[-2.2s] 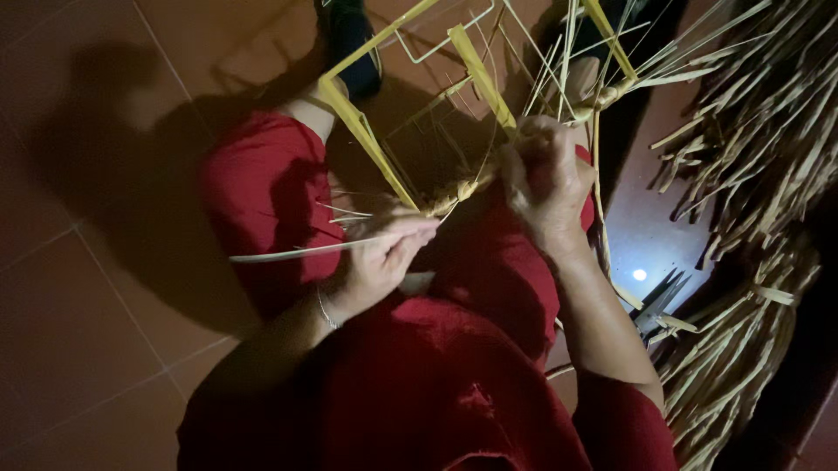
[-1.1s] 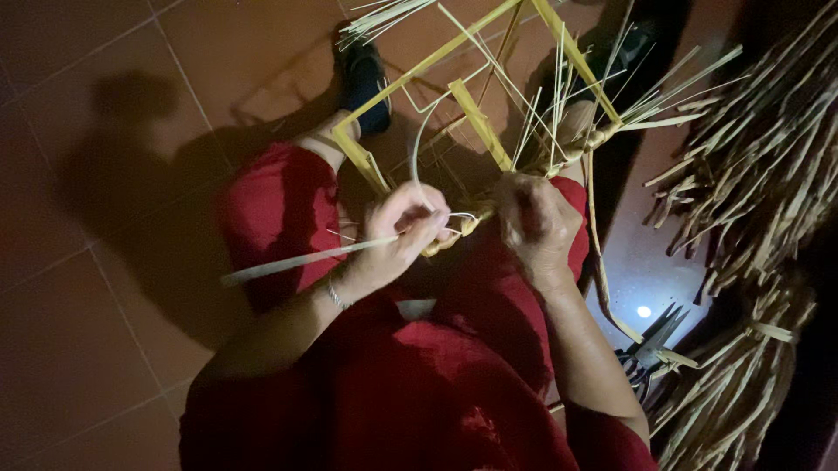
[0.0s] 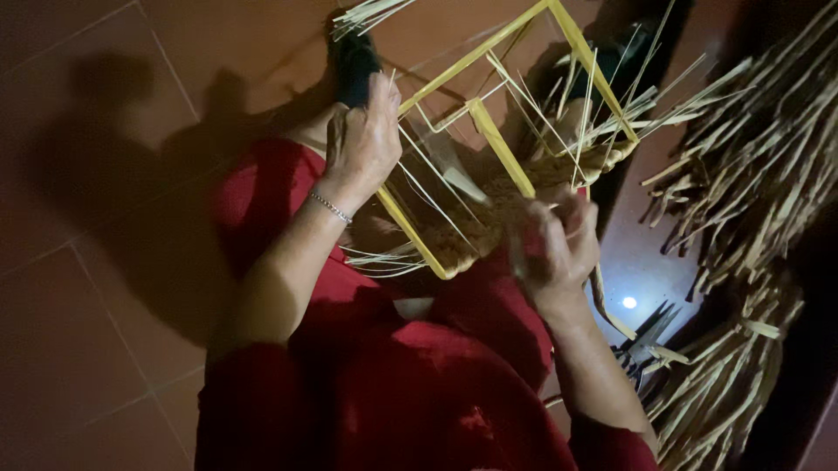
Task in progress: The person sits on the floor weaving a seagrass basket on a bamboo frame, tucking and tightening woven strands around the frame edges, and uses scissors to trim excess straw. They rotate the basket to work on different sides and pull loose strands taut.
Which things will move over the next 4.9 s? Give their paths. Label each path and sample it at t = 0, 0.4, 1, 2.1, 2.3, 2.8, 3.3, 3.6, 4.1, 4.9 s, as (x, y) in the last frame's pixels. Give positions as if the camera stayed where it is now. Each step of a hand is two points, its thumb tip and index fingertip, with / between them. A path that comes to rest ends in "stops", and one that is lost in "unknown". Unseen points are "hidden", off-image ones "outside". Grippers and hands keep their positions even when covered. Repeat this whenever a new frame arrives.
partly woven seagrass basket with yellow frame: (500, 150) (509, 179) (517, 201) (504, 207) (505, 207) (492, 222) (495, 217) (499, 218) (496, 219) (488, 221)
left hand: (399, 98)/(387, 93) (413, 142)/(407, 144) (420, 167)/(417, 164) (408, 156)/(403, 155) (410, 162)/(406, 163) (416, 184)/(414, 184) (429, 189)/(423, 188) (428, 192)/(423, 189) (431, 194)/(426, 191) (386, 148)/(415, 152)
right hand: (520, 229)/(534, 209) (520, 200)/(522, 172) (497, 188)/(505, 180) (533, 271)/(543, 237) (549, 251)/(550, 209) (592, 135)/(594, 127) (583, 122)/(585, 99) (587, 94)/(582, 78) (582, 72)/(583, 88) (568, 88)/(570, 94)

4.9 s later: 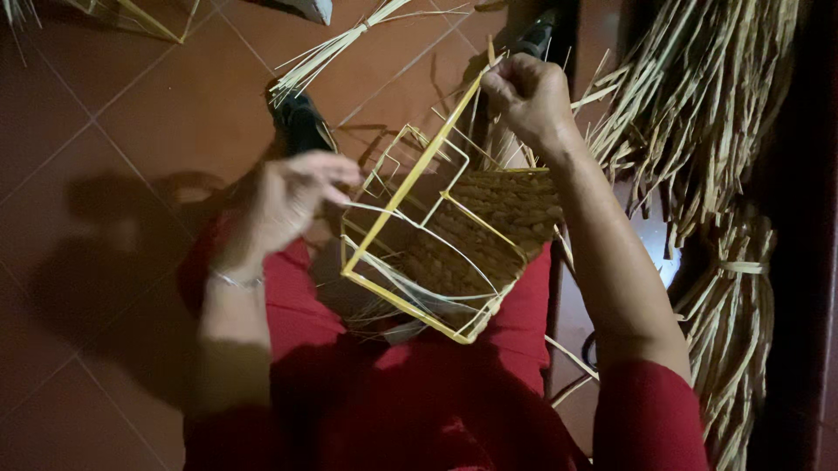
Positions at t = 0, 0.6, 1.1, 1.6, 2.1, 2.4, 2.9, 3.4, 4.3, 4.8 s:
partly woven seagrass basket with yellow frame: (452, 220) (453, 236) (453, 242) (455, 241) (453, 241) (459, 242) (467, 233) (471, 224) (456, 213) (471, 215)
left hand: (322, 171)/(357, 171) (462, 110)/(476, 127) (465, 118)/(463, 126) (445, 151)/(445, 163) (414, 181)/(442, 198) (433, 185)/(438, 198) (414, 209)/(434, 214) (408, 204)/(424, 205) (383, 196)/(376, 209) (364, 184)/(371, 189)
right hand: (486, 80)/(490, 86) (495, 102)/(490, 103) (485, 104)/(485, 111) (489, 107)/(490, 116) (486, 108)/(489, 116) (491, 111)/(493, 119) (504, 105)/(505, 103) (513, 93)/(513, 92) (521, 145)/(514, 139) (481, 323)/(482, 310)

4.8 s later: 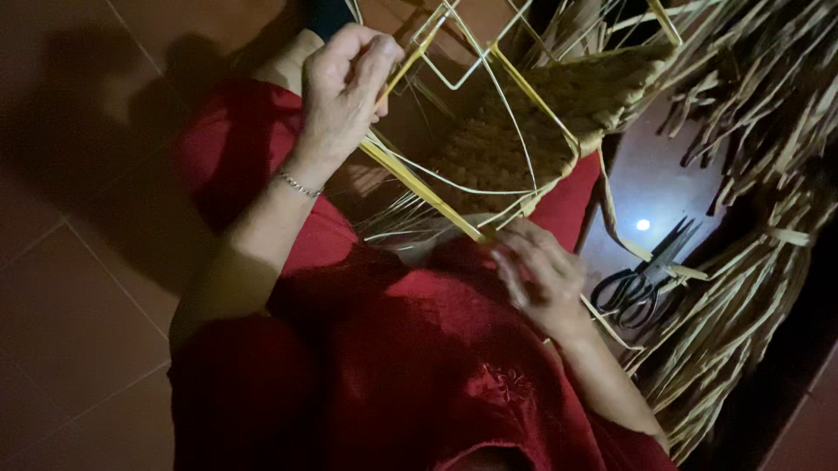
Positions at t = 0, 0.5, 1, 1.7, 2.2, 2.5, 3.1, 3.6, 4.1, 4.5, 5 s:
partly woven seagrass basket with yellow frame: (517, 111) (512, 107) (503, 111) (498, 116) (510, 113) (523, 93) (532, 12) (580, 23) (469, 78) (472, 101) (484, 120)
left hand: (386, 42)/(394, 52) (409, 203)/(419, 186) (441, 226)/(427, 218) (444, 230)/(440, 220) (410, 190)/(402, 196) (411, 174)/(434, 170) (357, 57)/(351, 33) outside (346, 57)/(358, 78) (416, 91)/(412, 108) (445, 115)/(437, 136)
right hand: (497, 247)/(502, 233) (473, 229)/(482, 235) (471, 234)/(478, 239) (461, 240)/(467, 228) (468, 236)/(480, 230) (481, 218)/(495, 225) outside outside (677, 10)/outside (545, 151)/(540, 144) (514, 144)/(520, 136)

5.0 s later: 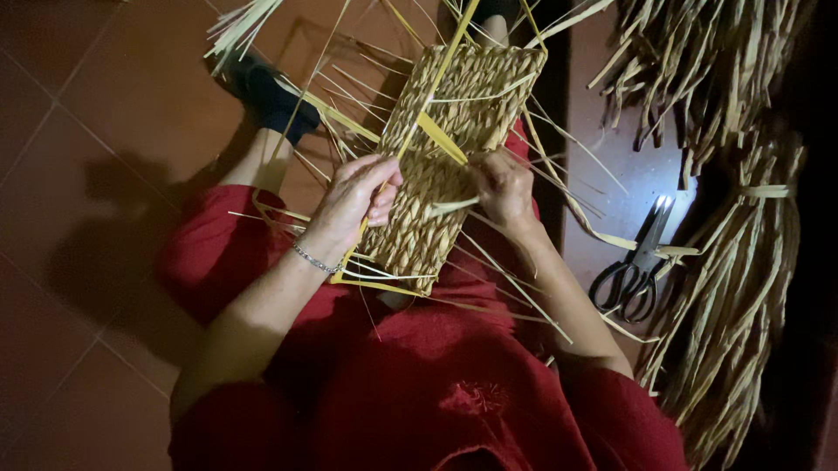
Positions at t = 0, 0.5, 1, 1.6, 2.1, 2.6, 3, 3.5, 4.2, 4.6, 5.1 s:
left hand: (392, 165)/(390, 183) (429, 150)/(428, 135) (448, 154)/(442, 159) (462, 115)/(470, 112) (437, 146)/(447, 124) (429, 126)/(436, 113) (428, 142)/(433, 155) (423, 142)/(421, 147) (436, 129)/(430, 133) (452, 89)/(443, 92) (453, 95)/(457, 106)
right hand: (471, 169)/(473, 160) (470, 175)/(478, 171) (468, 174)/(478, 165) (460, 170)/(466, 157) (454, 159)/(459, 138) (438, 134)/(441, 125) (440, 138)/(433, 134) (439, 138)/(430, 126) (476, 108)/(498, 60) (486, 36)/(474, 33) (482, 10)/(477, 17)

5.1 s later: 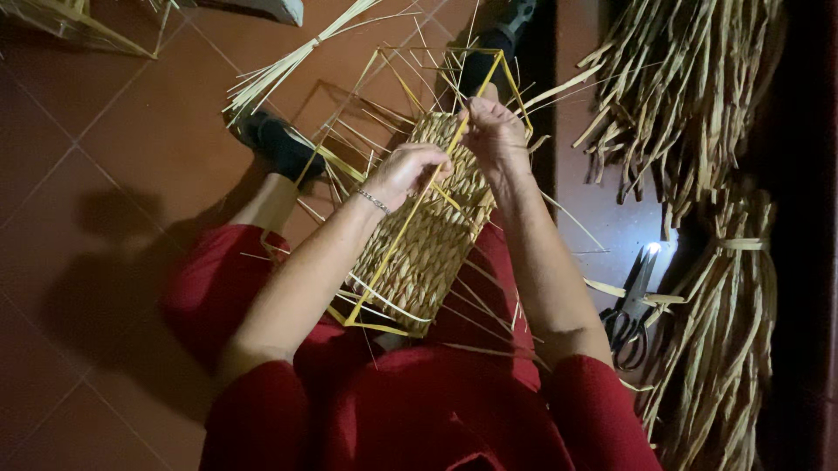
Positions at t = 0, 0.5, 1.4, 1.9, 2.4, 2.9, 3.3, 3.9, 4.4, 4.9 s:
partly woven seagrass basket with yellow frame: (422, 212) (424, 211) (432, 206) (418, 205) (419, 215) (412, 207) (423, 197) (435, 191) (428, 173) (403, 169)
left hand: (445, 156)/(448, 166) (460, 141)/(463, 140) (425, 221)/(426, 220) (390, 281)/(390, 286) (374, 303)/(366, 309) (381, 214)/(385, 206) (436, 215)/(420, 215) (453, 168)/(448, 165) (291, 168)/(270, 140) (285, 230)/(276, 212)
right hand: (470, 87)/(466, 93) (485, 69)/(493, 75) unknown

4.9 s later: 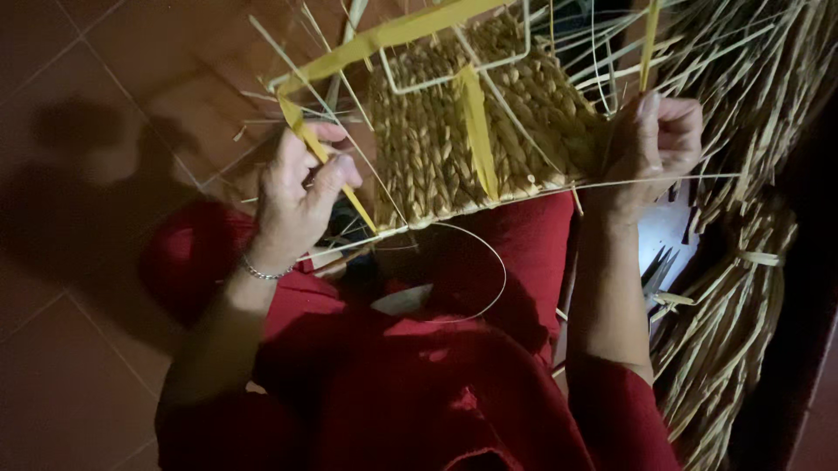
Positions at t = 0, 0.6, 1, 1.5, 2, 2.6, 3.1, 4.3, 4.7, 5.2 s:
partly woven seagrass basket with yellow frame: (478, 118) (444, 119) (451, 110) (451, 112) (455, 108) (452, 107) (450, 115) (450, 124) (448, 125) (441, 126)
left hand: (345, 158)/(338, 137) (328, 95)/(317, 75) (336, 97)/(342, 84) (332, 52)/(319, 38) (321, 38)/(328, 50) (326, 38)/(317, 25) (323, 32)/(320, 37) outside/(330, 1) (404, 32)/(404, 33) (418, 45)/(420, 48)
right hand: (651, 103)/(647, 121) (575, 122)/(574, 136) (577, 126)/(576, 136) (581, 125)/(578, 135) (582, 127)/(581, 136) (578, 127)/(576, 136) (575, 130)/(573, 142) (564, 135)/(565, 144) (561, 137)/(561, 146) (556, 141)/(556, 152)

